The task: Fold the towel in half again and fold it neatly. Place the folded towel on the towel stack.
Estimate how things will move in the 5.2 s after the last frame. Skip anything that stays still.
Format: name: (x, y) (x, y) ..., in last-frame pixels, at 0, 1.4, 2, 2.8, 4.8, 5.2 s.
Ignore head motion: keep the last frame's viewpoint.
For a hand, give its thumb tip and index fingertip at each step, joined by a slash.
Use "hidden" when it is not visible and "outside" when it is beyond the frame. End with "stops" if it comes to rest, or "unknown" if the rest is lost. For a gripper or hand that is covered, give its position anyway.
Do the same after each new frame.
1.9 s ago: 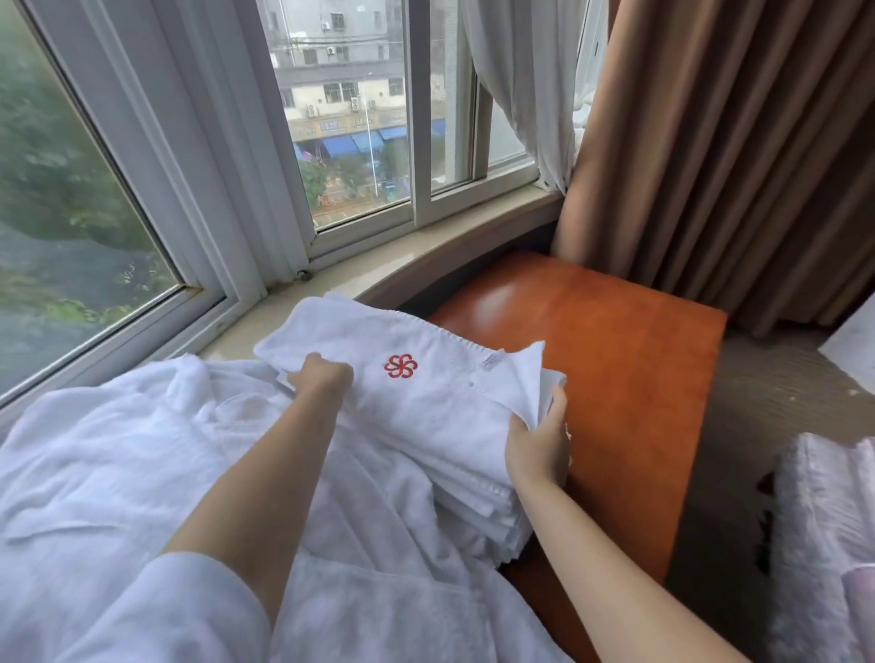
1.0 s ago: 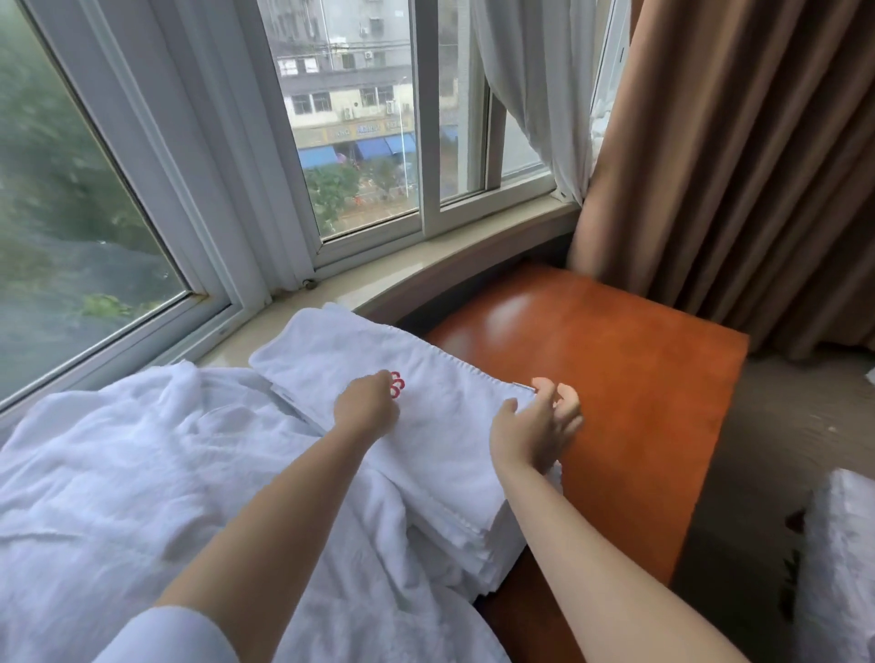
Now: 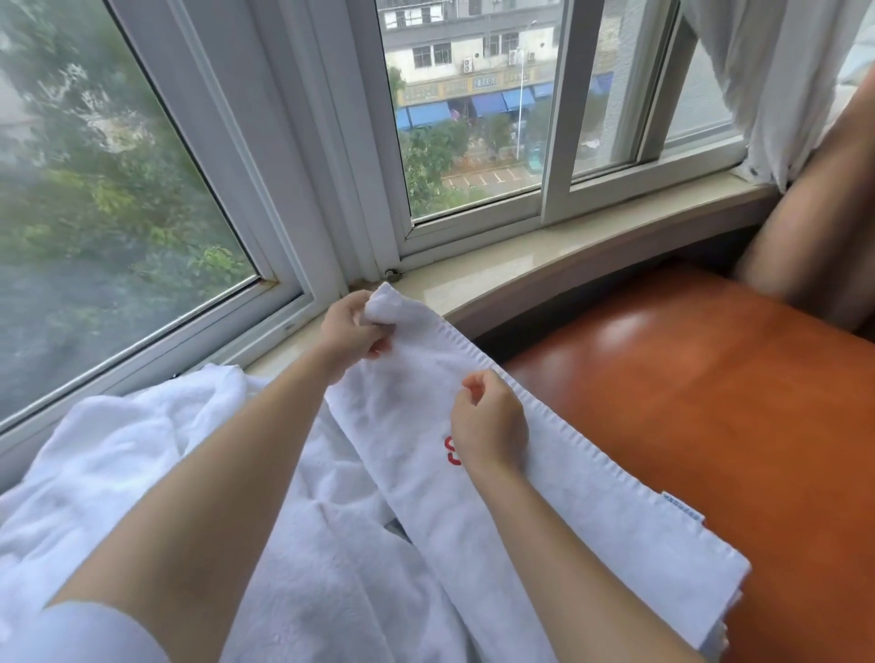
white towel with red flower logo: (513, 499) (515, 478) stops
left hand: (389, 326)/(391, 309) outside outside unknown
right hand: (473, 390)/(462, 381) outside outside outside outside outside

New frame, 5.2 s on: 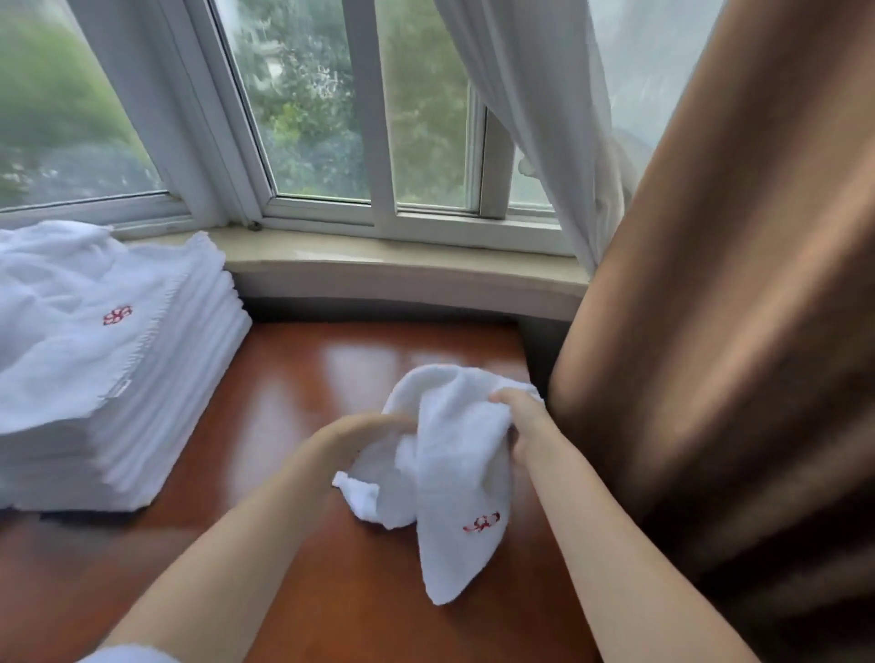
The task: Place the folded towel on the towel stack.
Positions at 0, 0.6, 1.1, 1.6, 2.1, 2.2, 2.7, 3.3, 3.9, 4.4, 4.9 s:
white towel with red flower logo: (448, 465) (393, 413) (379, 382) (492, 445) (456, 493) (449, 494) (431, 486) (431, 481) (498, 527) (517, 522) (465, 442)
left hand: (423, 444)/(411, 453) (322, 381)/(308, 369) (395, 456)/(398, 459) (486, 531)/(474, 486) (421, 578)/(423, 583) (394, 557)/(387, 559) (341, 474)/(346, 483) (356, 469)/(359, 478) (331, 473)/(324, 472) (238, 587)/(232, 584) (228, 431)/(156, 465)
right hand: (481, 397)/(487, 398) (423, 376)/(426, 372) (431, 436)/(427, 426) (576, 432)/(588, 421) (530, 488)/(515, 469) (517, 469)/(504, 454) (470, 413)/(454, 401) (404, 413)/(415, 440) (482, 432)/(501, 449) (577, 348)/(573, 325) (519, 284)/(537, 247)

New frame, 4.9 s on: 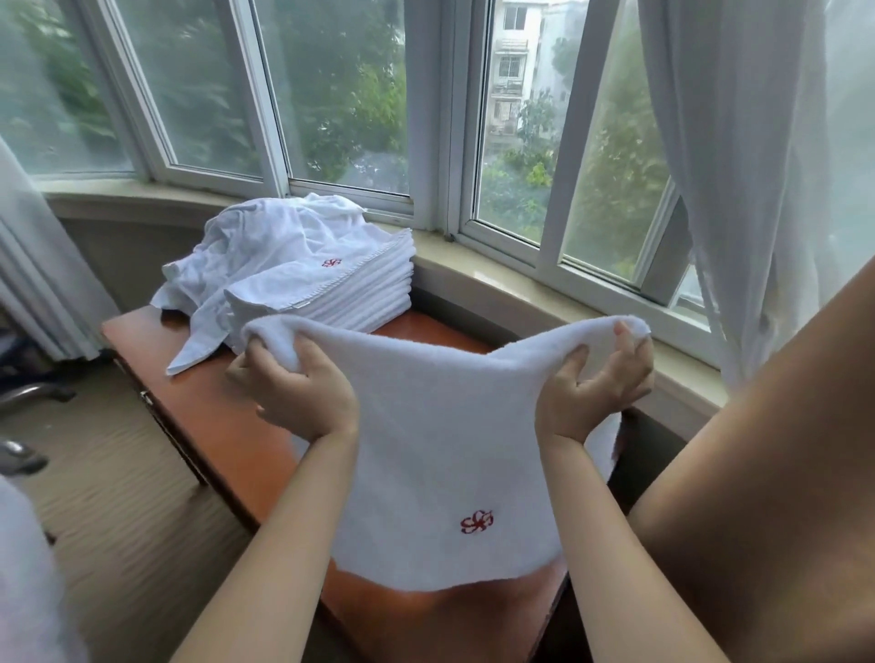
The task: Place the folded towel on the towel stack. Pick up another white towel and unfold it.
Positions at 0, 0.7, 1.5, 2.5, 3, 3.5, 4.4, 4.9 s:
white towel with red flower logo: (444, 451) (451, 454) (457, 439) (439, 469) (441, 455) (447, 482) (437, 492) (430, 473)
left hand: (294, 337)/(255, 335) (417, 451)/(408, 429) (417, 455)/(423, 459) (331, 494)/(323, 499) (339, 473)/(328, 474) (303, 514)/(306, 522) (309, 551)/(305, 553) (324, 455)/(321, 452)
right hand: (584, 354)/(621, 327) (474, 453)/(485, 433) (540, 440)/(533, 437) (539, 560)/(541, 566) (554, 525)/(552, 536) (603, 536)/(600, 541) (566, 581)/(557, 597) (528, 448)/(520, 454)

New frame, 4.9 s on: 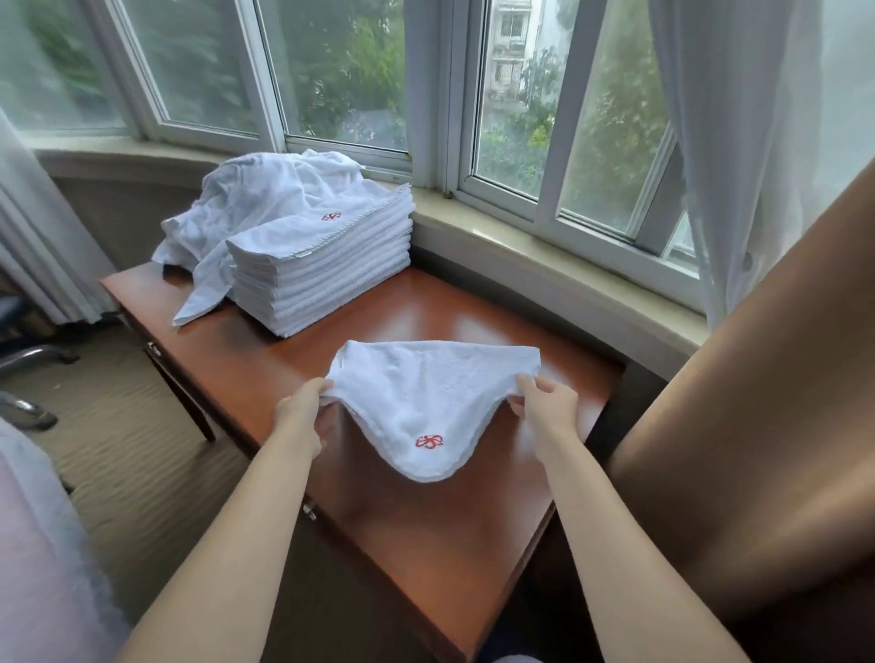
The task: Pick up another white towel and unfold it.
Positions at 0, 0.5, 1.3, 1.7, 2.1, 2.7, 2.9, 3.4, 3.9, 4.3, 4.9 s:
white towel with red flower logo: (431, 399) (429, 386) (435, 363) (450, 389) (447, 411) (448, 414) (447, 414) (444, 417) (441, 424) (439, 426) (437, 442)
left hand: (332, 384)/(328, 381) (245, 279)/(239, 294) (319, 314)/(319, 311) (325, 396)/(328, 391) (329, 450)/(330, 456) (345, 450)/(345, 444) (346, 448)/(340, 447) (341, 438)/(339, 437) (327, 443)/(319, 455) (322, 453)/(324, 458) (338, 433)/(328, 436)
right hand: (521, 377)/(514, 381) (627, 283)/(619, 282) (540, 304)/(535, 298) (574, 371)/(567, 363) (567, 437)/(572, 429) (562, 444)/(567, 457) (555, 433)/(560, 446) (557, 440)/(553, 451) (555, 454)/(553, 465) (569, 453)/(557, 468) (528, 411)/(536, 410)

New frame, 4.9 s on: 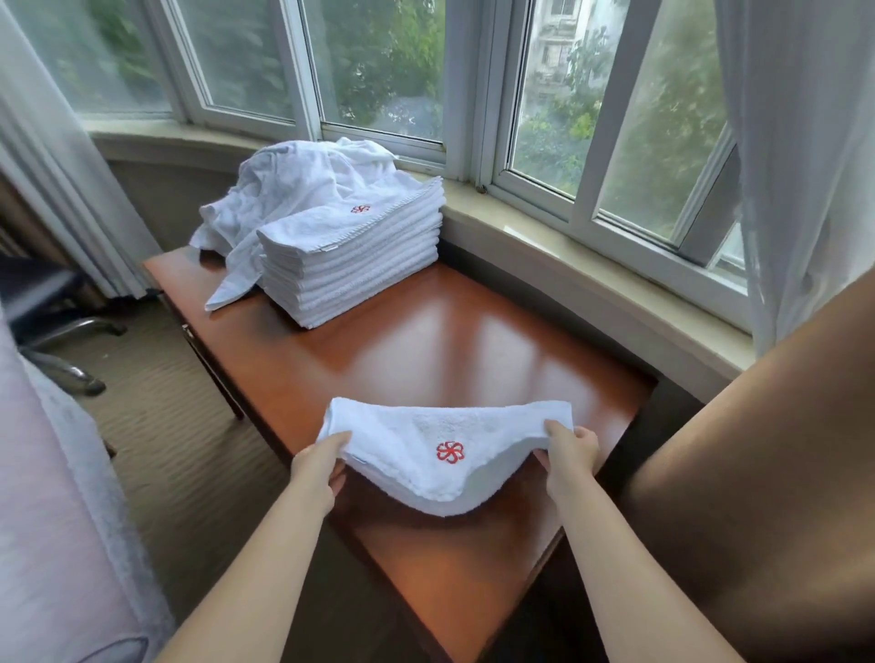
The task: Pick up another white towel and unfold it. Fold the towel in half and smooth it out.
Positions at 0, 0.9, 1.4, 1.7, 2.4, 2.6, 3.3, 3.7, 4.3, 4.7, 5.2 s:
white towel with red flower logo: (448, 451) (252, 322) (214, 223) (224, 186) (219, 133) (225, 134) (233, 122) (321, 158) (350, 206) (340, 204) (344, 214)
left hand: (351, 433)/(342, 434) (167, 246)/(175, 238) (157, 134)/(172, 139) (182, 102)/(203, 115) (226, 74)/(238, 83) (235, 76)/(246, 84) (279, 78)/(278, 81) (370, 121)/(379, 136) (379, 189)/(397, 183) (358, 209)/(378, 212) (350, 222)/(375, 217)
right hand: (545, 427)/(554, 426) (308, 250)/(311, 247) (258, 155)/(251, 151) (248, 115)/(242, 111) (243, 82)/(227, 77) (251, 86)/(235, 80) (240, 105)/(223, 97) (286, 183)/(278, 173) (306, 224)/(316, 239) (296, 223)/(299, 245) (324, 228)/(347, 230)

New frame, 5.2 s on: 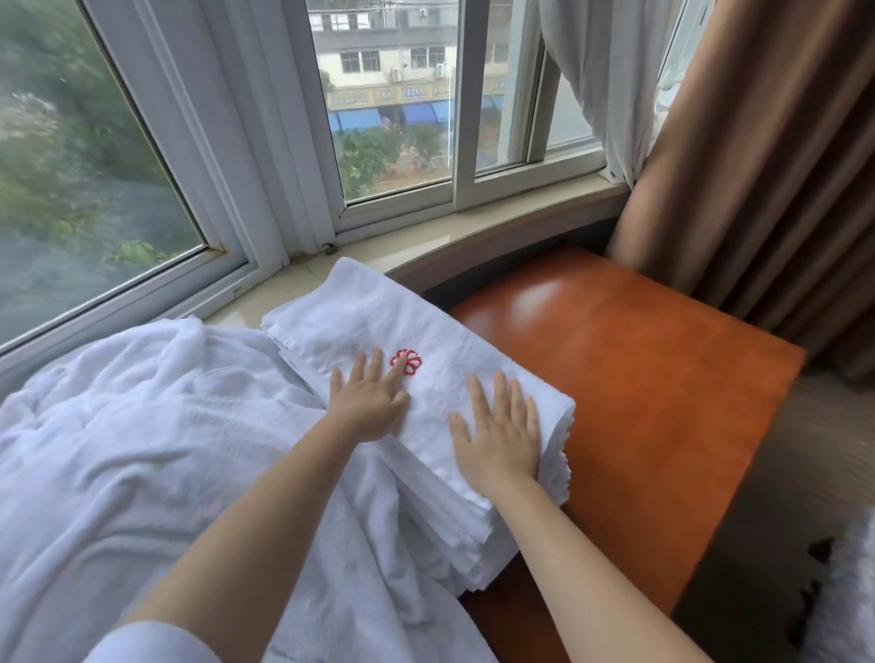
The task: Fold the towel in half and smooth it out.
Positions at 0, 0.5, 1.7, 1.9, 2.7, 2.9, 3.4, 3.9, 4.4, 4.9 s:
white hand towel: hidden hidden (207, 615) (196, 643) outside outside (468, 507) (652, 412) (795, 332) (757, 303)
left hand: (399, 389)/(401, 351) (402, 393)/(407, 359) (85, 573)/(97, 530) (93, 581)/(106, 563) outside outside/(205, 603) (395, 387)/(365, 362) (577, 272)/(590, 286) (745, 247)/(752, 248) (705, 257)/(715, 257)
right hand: (455, 408)/(476, 368) (459, 418)/(485, 378) (241, 605)/(267, 551) (244, 608)/(280, 541) (196, 661)/(215, 611) (212, 574)/(176, 537) (477, 392)/(450, 409) (672, 283)/(674, 292) (807, 244)/(808, 246) (754, 244)/(748, 245)

